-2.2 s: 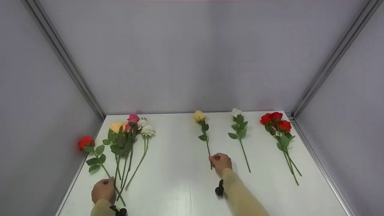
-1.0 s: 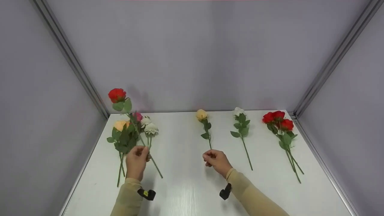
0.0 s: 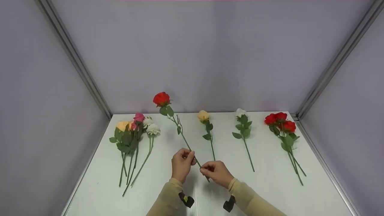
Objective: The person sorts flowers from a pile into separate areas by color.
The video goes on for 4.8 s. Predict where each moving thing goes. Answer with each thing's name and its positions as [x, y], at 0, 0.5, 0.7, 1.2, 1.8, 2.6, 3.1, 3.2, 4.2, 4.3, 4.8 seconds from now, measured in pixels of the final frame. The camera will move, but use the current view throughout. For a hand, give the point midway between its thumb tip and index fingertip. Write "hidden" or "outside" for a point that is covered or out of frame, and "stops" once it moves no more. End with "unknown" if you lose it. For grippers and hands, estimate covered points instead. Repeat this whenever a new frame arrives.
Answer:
red rose with long leafy stem: [182, 134] [188, 132] [204, 125] [258, 118] [292, 130] [288, 141] stops
left hand: [193, 153] [185, 153] [168, 155] [130, 162] [121, 169] [122, 173] [122, 174] [123, 173] [130, 173] [130, 173] [126, 171]
right hand: [199, 170] [208, 167] [222, 161] [271, 153] [300, 159] [296, 167] [295, 168] [295, 168] [295, 168] [295, 168] [299, 167]

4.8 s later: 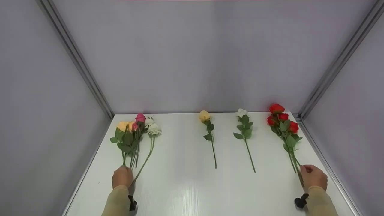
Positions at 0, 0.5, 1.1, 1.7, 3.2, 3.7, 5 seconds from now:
pink rose with bare stem: [139, 140] [139, 138] [140, 138] [143, 138] [173, 124] [190, 130] [182, 134]
left hand: [127, 170] [128, 166] [130, 169] [145, 161] [177, 150] [191, 156] [136, 161]
right hand: [301, 168] [302, 169] [300, 168] [298, 168] [224, 152] [193, 156] [183, 154]

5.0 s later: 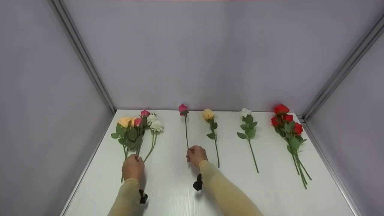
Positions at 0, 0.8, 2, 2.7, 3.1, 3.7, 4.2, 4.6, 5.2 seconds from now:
pink rose with long leafy stem: [139, 148] [139, 148] [138, 149] [140, 146] [141, 133] [167, 126] [177, 128] [174, 130] [183, 131]
left hand: [139, 158] [129, 167] [132, 168] [133, 158] [138, 150] [164, 146] [177, 149] [169, 151] [130, 161]
right hand: [187, 152] [186, 159] [187, 159] [187, 160] [184, 160] [172, 163] [175, 166] [179, 164] [183, 164]

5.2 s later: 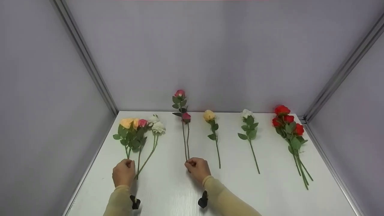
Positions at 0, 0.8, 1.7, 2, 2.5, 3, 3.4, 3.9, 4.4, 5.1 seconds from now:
pink rose with long leafy stem: [184, 132] [184, 141] stops
yellow rose with leafy stem: [131, 145] [131, 145] [131, 145] [131, 145] [131, 145] [131, 145] [130, 143] [129, 132] [147, 121] [183, 121]
left hand: [132, 162] [128, 170] [126, 171] [126, 172] [125, 173] [125, 170] [125, 167] [126, 159] [148, 153] [192, 152]
right hand: [184, 165] [184, 170] [186, 172] [186, 172] [187, 172] [187, 172] [187, 172] [188, 170] [194, 162] [198, 164]

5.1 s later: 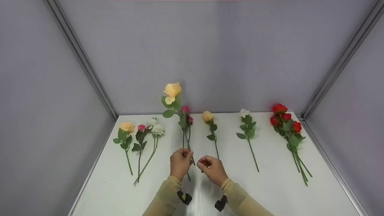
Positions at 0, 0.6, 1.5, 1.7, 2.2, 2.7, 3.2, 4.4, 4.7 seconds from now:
yellow rose with leafy stem: [181, 122] [196, 127] [222, 129] [221, 133] [219, 140] [218, 142] [219, 144] stops
left hand: [191, 153] [201, 160] [145, 164] [138, 167] [136, 171] [138, 172] [138, 172] [135, 172] [134, 170]
right hand: [197, 164] [200, 169] [224, 163] [224, 165] [222, 170] stops

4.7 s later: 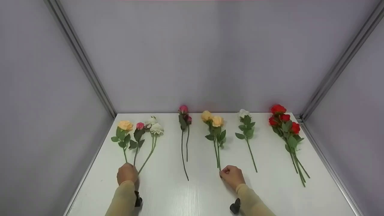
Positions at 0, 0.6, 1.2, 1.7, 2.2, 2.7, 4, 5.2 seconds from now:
pink rose with dark leaves: [137, 150] [136, 134] [166, 127] [180, 131] [185, 131] [188, 132] [188, 136] [187, 137]
left hand: [132, 169] [135, 156] [168, 151] [185, 158] [187, 159] [144, 160] [128, 172] [127, 172]
right hand: [221, 173] [218, 166] [196, 165] [187, 168] [189, 167] [189, 159] [185, 162] [187, 163]

